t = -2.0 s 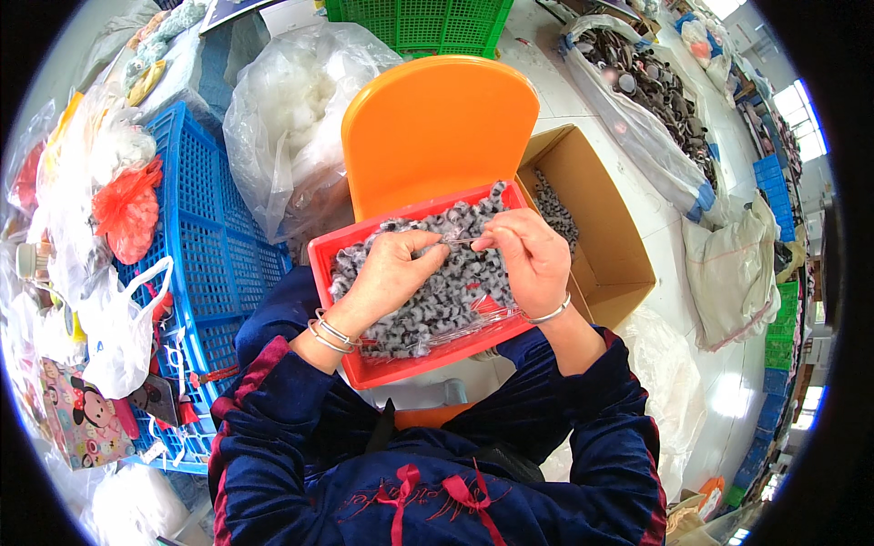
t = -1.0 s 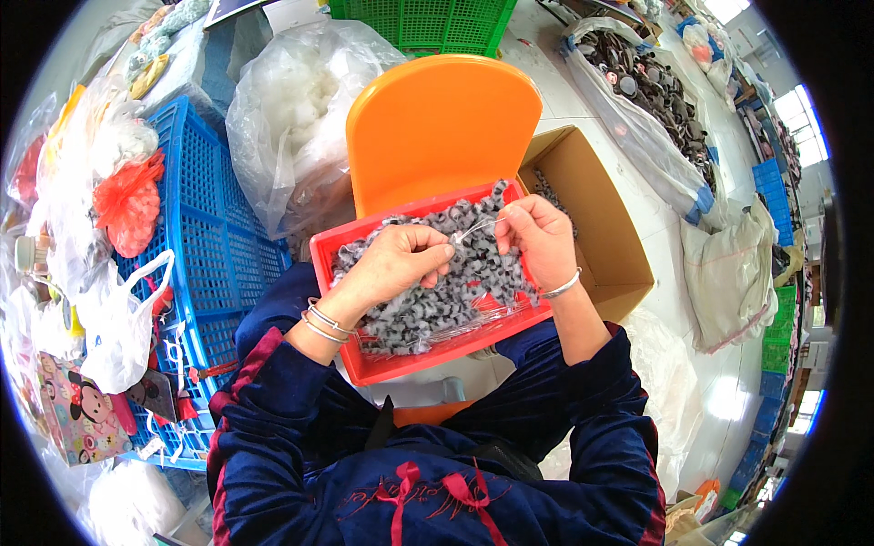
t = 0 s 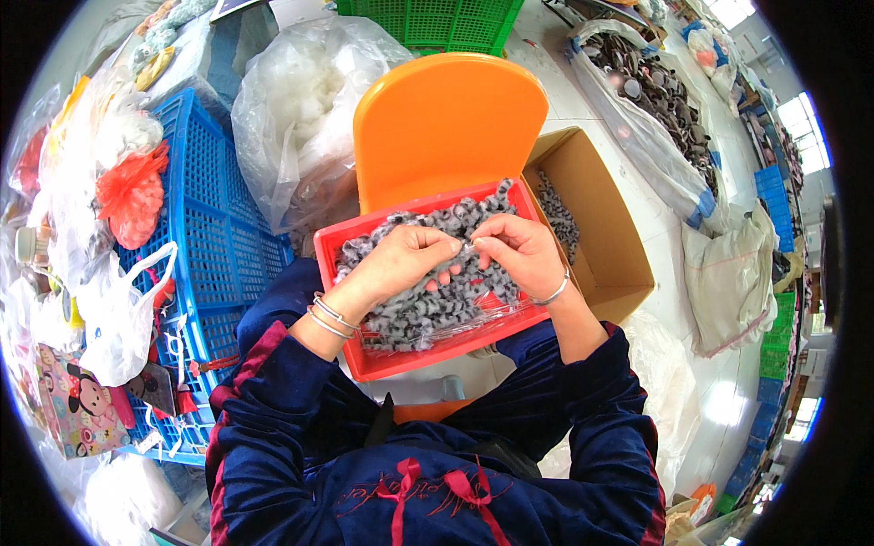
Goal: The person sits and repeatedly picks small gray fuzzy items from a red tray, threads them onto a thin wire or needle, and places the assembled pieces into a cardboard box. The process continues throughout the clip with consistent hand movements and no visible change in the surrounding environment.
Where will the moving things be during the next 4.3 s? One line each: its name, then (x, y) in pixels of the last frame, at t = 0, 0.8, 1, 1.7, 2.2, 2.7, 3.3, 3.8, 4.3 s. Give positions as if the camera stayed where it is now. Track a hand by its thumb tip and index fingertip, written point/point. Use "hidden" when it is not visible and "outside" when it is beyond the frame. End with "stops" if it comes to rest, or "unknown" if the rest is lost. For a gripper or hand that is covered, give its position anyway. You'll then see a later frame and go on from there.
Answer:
left hand: (458, 246)/(460, 259) (466, 260)/(463, 275) (464, 257)/(463, 271) (462, 253)/(460, 264) (456, 241)/(454, 250) (456, 250)/(450, 261) (452, 245)/(445, 248) (455, 240)/(457, 249) (457, 246)/(455, 255)
right hand: (480, 244)/(475, 241) (482, 262)/(483, 255) (479, 258)/(482, 254) (478, 256)/(481, 253) (496, 241)/(502, 238) (476, 246)/(478, 245) (466, 240)/(470, 240) (472, 222)/(462, 229) (468, 229)/(461, 233)

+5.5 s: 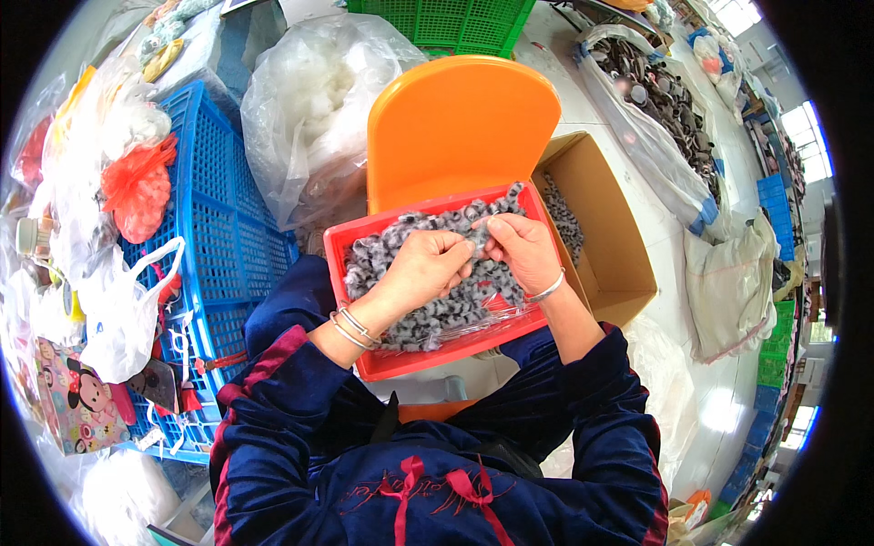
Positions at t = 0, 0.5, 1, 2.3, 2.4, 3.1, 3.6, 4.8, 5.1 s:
gray striped fuzzy strip: (478, 239) (486, 244) (604, 219) hidden hidden hidden hidden hidden hidden
gray striped fuzzy strip: hidden hidden hidden (452, 294) (455, 298) (469, 321) (417, 318) (373, 300) (385, 311)
thin metal wire: hidden hidden hidden (488, 250) (484, 251) (487, 311) (476, 306) (462, 314) (463, 318)
left hand: (474, 244)/(467, 272) (480, 247)/(469, 277) (467, 280)/(460, 276) (457, 302)/(457, 285) (459, 308)/(456, 275) (458, 333)/(459, 319) (477, 318)/(481, 313) (433, 311)/(437, 309) (446, 310)/(451, 313)
right hand: (492, 219)/(478, 230) (496, 223)/(486, 234) (630, 206)/(628, 205) (508, 272)/(503, 268) (506, 274)/(502, 270) (499, 315)/(493, 312) (489, 308)/(487, 308) (485, 316)/(488, 312) (476, 323)/(476, 317)

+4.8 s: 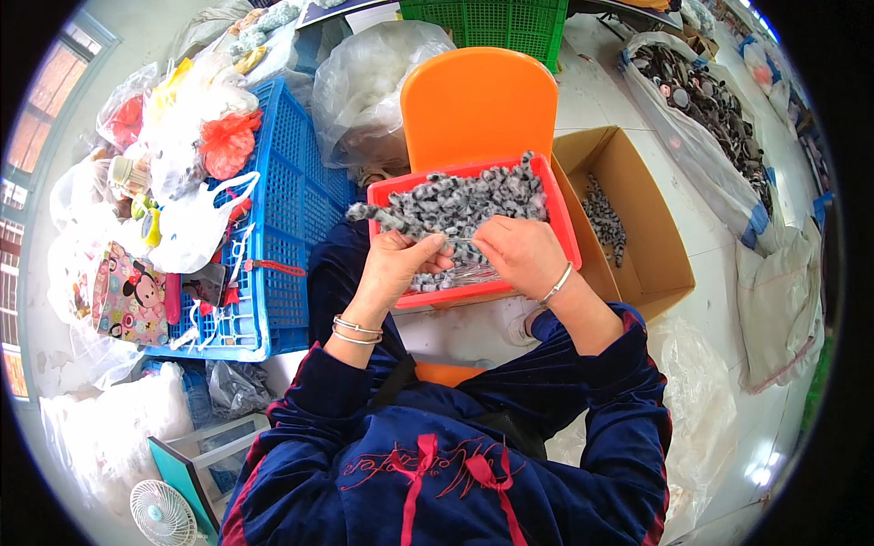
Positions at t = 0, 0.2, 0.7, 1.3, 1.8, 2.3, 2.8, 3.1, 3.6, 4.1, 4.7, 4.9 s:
gray striped fuzzy strip: (389, 221) (397, 230) (407, 228) (413, 222) (412, 230) (426, 245) (420, 237) (425, 231) (427, 240) (436, 241) hidden hidden
left hand: (437, 236)/(443, 239) (447, 235)/(454, 242) (456, 233)/(459, 247) (467, 232)/(471, 243) (463, 239)/(462, 240) (474, 242)/(467, 236) (463, 226)/(471, 222) (463, 221)/(474, 214) (471, 226)/(478, 216) (483, 224)/(490, 216) (450, 249)/(446, 240) (449, 252)/(446, 243)
right hand: (480, 243)/(484, 241) (472, 248)/(473, 244) (478, 244)/(483, 248) (486, 239)/(487, 245) (485, 243)/(486, 246) (484, 240)/(488, 243) (495, 217)/(486, 231) (495, 221)/(488, 233) (493, 223)/(494, 236) (497, 221)/(501, 233) (542, 219)/(542, 216) (504, 256)/(505, 254)

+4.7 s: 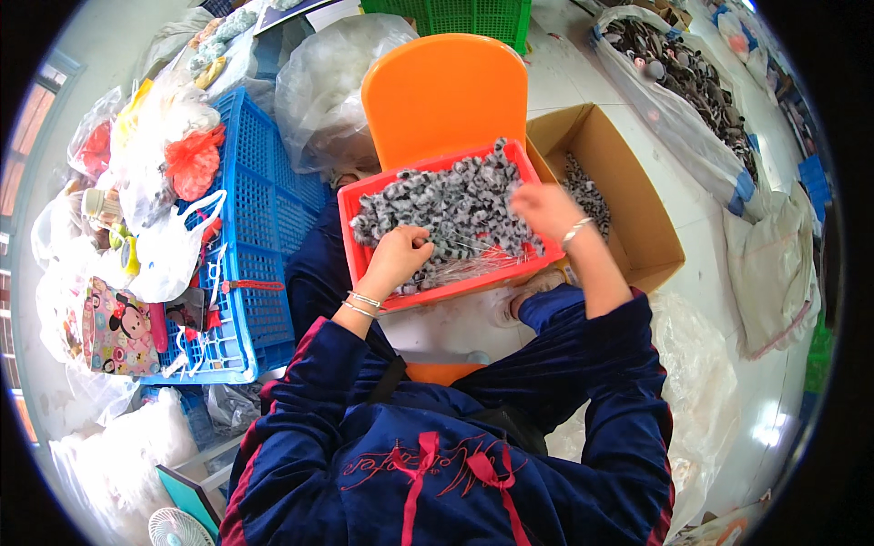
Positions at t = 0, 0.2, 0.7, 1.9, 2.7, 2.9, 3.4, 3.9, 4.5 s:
gray striped fuzzy strip: hidden hidden (457, 253) (436, 244) (402, 239) stops
thin metal wire: hidden hidden hidden (501, 188) (459, 228) (459, 233) (468, 227) (512, 203) (506, 211)
left hand: (427, 246)/(423, 236) (427, 249)/(423, 240) (456, 260)/(453, 249) (442, 241)/(456, 243) (443, 233)/(446, 221) (453, 240)/(456, 223) (449, 239)/(450, 227) (439, 235)/(443, 220) (439, 237)/(442, 228)
right hand: (519, 207)/(519, 203) (484, 246)/(485, 245) (485, 219)/(486, 222) (486, 209)/(483, 215) (464, 234)/(462, 231) (462, 234)/(466, 234) (479, 216)/(477, 227) (496, 208)/(480, 207) (484, 223)/(473, 223)

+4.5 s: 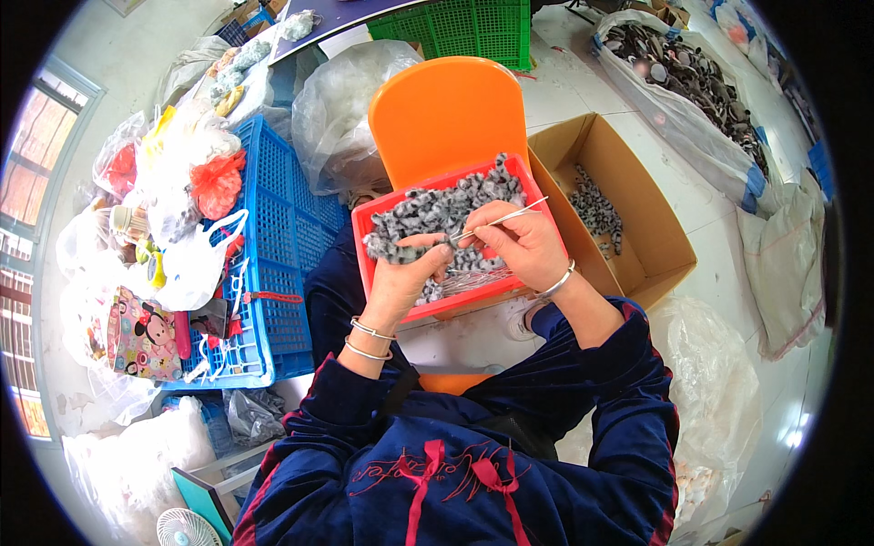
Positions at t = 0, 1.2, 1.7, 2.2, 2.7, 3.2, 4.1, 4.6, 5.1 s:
gray striped fuzzy strip: (407, 253) (389, 233) (373, 214) (404, 236) (405, 237) (408, 230) (410, 237) (437, 259) (430, 239)
thin metal wire: (501, 220) (462, 232) (446, 234) (462, 238) hidden hidden hidden hidden hidden
left hand: (443, 248)/(446, 240) (436, 235)/(437, 233) (411, 228)/(421, 221) (451, 239)/(456, 246) (453, 244)/(457, 244) (445, 240)/(448, 253) (453, 243)/(452, 249) (459, 243)/(458, 246) (446, 228)/(461, 226)
right hand: (481, 232)/(471, 232) (478, 222)/(480, 229) (471, 241)/(473, 245) (469, 247)/(473, 253) (467, 246)/(471, 258) (470, 247)/(470, 258) (468, 253)/(469, 259) (469, 241)/(477, 245) (474, 226)/(468, 251)

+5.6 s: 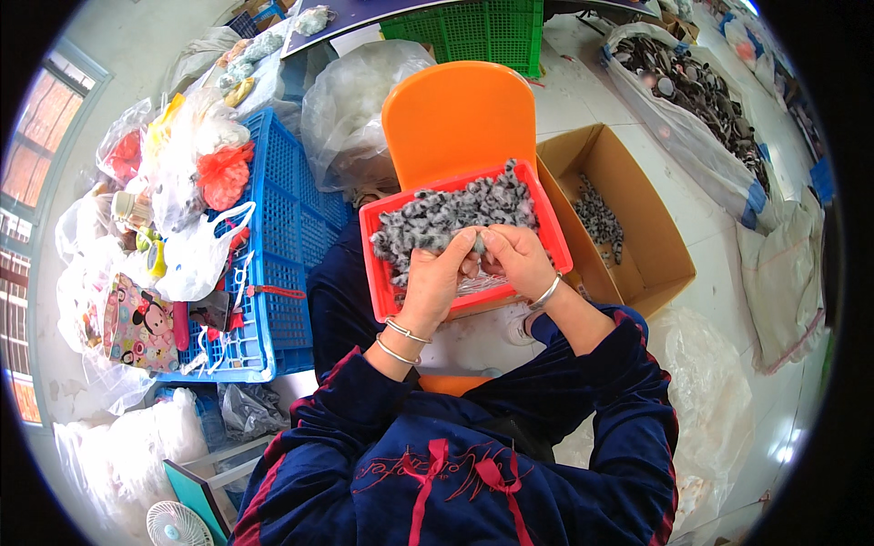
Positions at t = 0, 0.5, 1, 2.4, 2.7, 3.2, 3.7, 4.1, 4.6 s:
gray striped fuzzy strip: (437, 242) (458, 232) (460, 239) (456, 238) (454, 233) (549, 155) hidden hidden hidden
left hand: (467, 231)/(480, 231) (415, 217)/(426, 218) (420, 227)/(425, 250) (414, 229)/(412, 252) (410, 224)/(414, 242) (419, 220)/(430, 218) (440, 254)/(435, 249) (438, 248)/(444, 240) (426, 238)/(432, 222)
right hand: (485, 233)/(491, 260) (494, 227)/(512, 250) (494, 234)/(511, 249) (497, 233)/(498, 258) (490, 237)/(493, 257) (584, 172)/(584, 196) (488, 277)/(493, 273) (485, 275)/(486, 273) (491, 225)/(484, 222)

